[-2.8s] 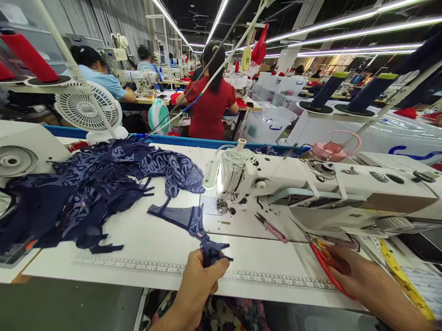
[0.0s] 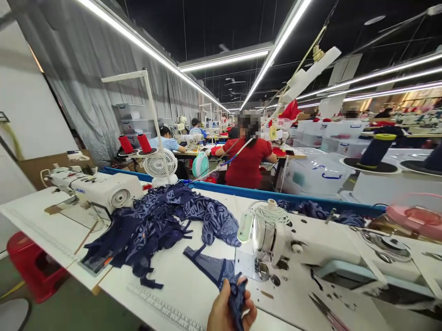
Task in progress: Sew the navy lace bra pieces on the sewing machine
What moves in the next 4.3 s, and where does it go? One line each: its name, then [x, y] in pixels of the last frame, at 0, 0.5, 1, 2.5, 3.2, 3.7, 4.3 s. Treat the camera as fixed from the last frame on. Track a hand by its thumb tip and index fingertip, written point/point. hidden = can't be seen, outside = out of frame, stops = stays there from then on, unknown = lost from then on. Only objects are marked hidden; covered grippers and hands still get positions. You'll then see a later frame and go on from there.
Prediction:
navy lace bra band: [235, 290] [216, 283] [250, 297] [259, 294] [267, 299] [270, 296] [253, 295]
left hand: [232, 271]/[242, 274] [211, 268]/[220, 262] [213, 253]/[217, 246] outside/[273, 319] outside/[268, 305] outside/[270, 304] [210, 284]/[215, 269]
right hand: [315, 276]/[307, 259] outside outside [294, 328]/[277, 315] [279, 298]/[259, 283] [277, 291]/[264, 276] [270, 304]/[257, 291]

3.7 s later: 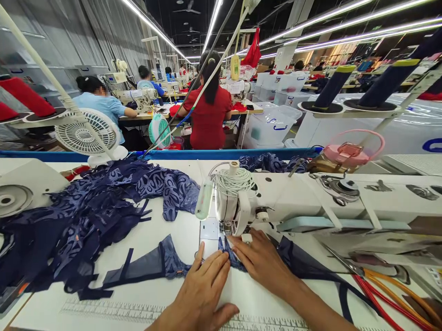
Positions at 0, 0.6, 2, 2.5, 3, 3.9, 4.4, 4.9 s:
navy lace bra band: [233, 257] [217, 261] [239, 275] [216, 266] [188, 256] [240, 269] stops
navy lace bra cup: [181, 192] [181, 192] [181, 192] [187, 196] [115, 215] [161, 324] [161, 324] [163, 318]
navy lace bra cup: hidden hidden hidden hidden hidden [136, 242] [134, 246] [118, 230]
left hand: [236, 308]/[234, 263] [173, 269]/[177, 252] [228, 262]/[228, 243] [176, 187]/[167, 183] [126, 203]/[126, 198] [106, 265]/[126, 247] [116, 281]/[105, 285] unknown
right hand: [239, 249]/[228, 238] [234, 266]/[221, 259] [250, 253]/[237, 250] unknown

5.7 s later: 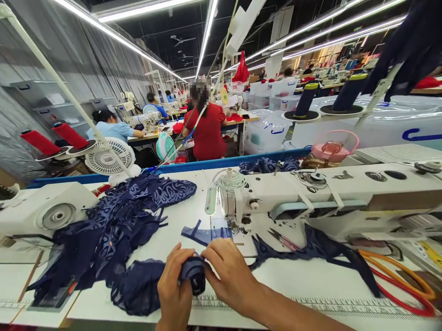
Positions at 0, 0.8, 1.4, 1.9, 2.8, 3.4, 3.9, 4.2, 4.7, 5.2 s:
navy lace bra band: [257, 261] [240, 272] [243, 278] [241, 275] [250, 273] [249, 271] [246, 265] [247, 267] [246, 263] [247, 259]
navy lace bra cup: [193, 273] [206, 277] [208, 273] [210, 268] [212, 253] [213, 250] [213, 245] stops
left hand: [181, 266]/[193, 251] [215, 243]/[216, 247] [223, 242]/[221, 241] [223, 241]/[220, 242] [230, 253]/[235, 241] [229, 250]/[236, 239] [234, 248]/[236, 236] [232, 249]/[236, 237] [232, 246]/[236, 234] [231, 245]/[235, 235]
right hand: [209, 260]/[201, 260] [236, 263]/[226, 256] [238, 259]/[228, 255] [241, 256]/[234, 256] [252, 242]/[231, 233] [252, 245]/[230, 232] [252, 242]/[232, 233] [250, 246]/[231, 230] [252, 237]/[245, 245] [254, 229]/[247, 229]

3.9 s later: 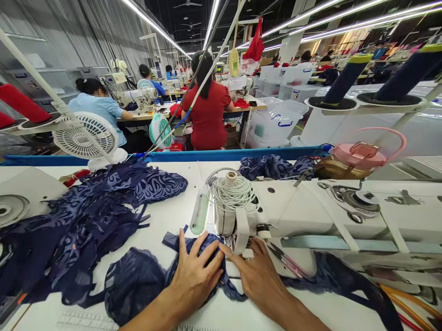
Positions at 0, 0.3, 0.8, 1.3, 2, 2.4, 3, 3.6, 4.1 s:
navy lace bra band: [236, 294] [237, 295] [236, 290] [238, 289] [239, 287] [237, 288] [234, 281] [238, 273] [237, 272]
navy lace bra cup: [196, 263] [196, 263] [197, 262] [198, 261] [199, 259] [201, 256] [199, 250] [203, 250] [202, 244]
left hand: [222, 267]/[227, 251] [221, 267]/[226, 251] [221, 263]/[227, 248] [220, 262]/[226, 249] [216, 259]/[225, 248] [222, 292]/[220, 273] [212, 263]/[219, 264] [219, 269]/[227, 263] [216, 256]/[226, 255]
right hand: [245, 261]/[223, 246] [242, 263]/[221, 241] [246, 256]/[237, 264] [251, 250]/[241, 247] [245, 247]/[241, 254] [241, 266]/[231, 264] [235, 283]/[227, 283] [239, 286]/[228, 284] [238, 277]/[227, 272]

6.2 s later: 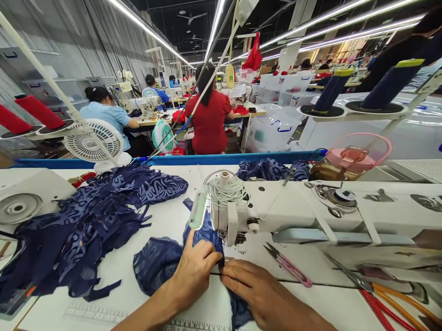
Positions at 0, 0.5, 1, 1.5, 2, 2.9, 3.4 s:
navy lace bra cup: [157, 264] [157, 264] [157, 264] [169, 256] [170, 253] [171, 250] [173, 251]
left hand: [205, 255]/[221, 256] [209, 252]/[221, 249] [210, 255]/[222, 255] [211, 257]/[223, 258] [214, 260]/[225, 255] [210, 253]/[221, 250] [212, 258]/[224, 249]
right hand: [246, 290]/[220, 280] [246, 288]/[216, 272] [247, 290]/[216, 275] [245, 292]/[220, 278] [244, 289]/[219, 276] [238, 285]/[218, 267] [237, 287]/[219, 270]

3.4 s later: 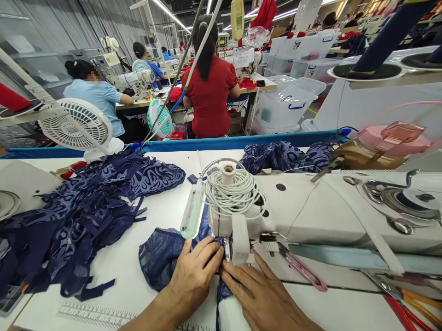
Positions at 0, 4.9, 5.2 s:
navy lace bra cup: [206, 228] [208, 220] [208, 220]
navy lace bra cup: [164, 257] [177, 223] [177, 223]

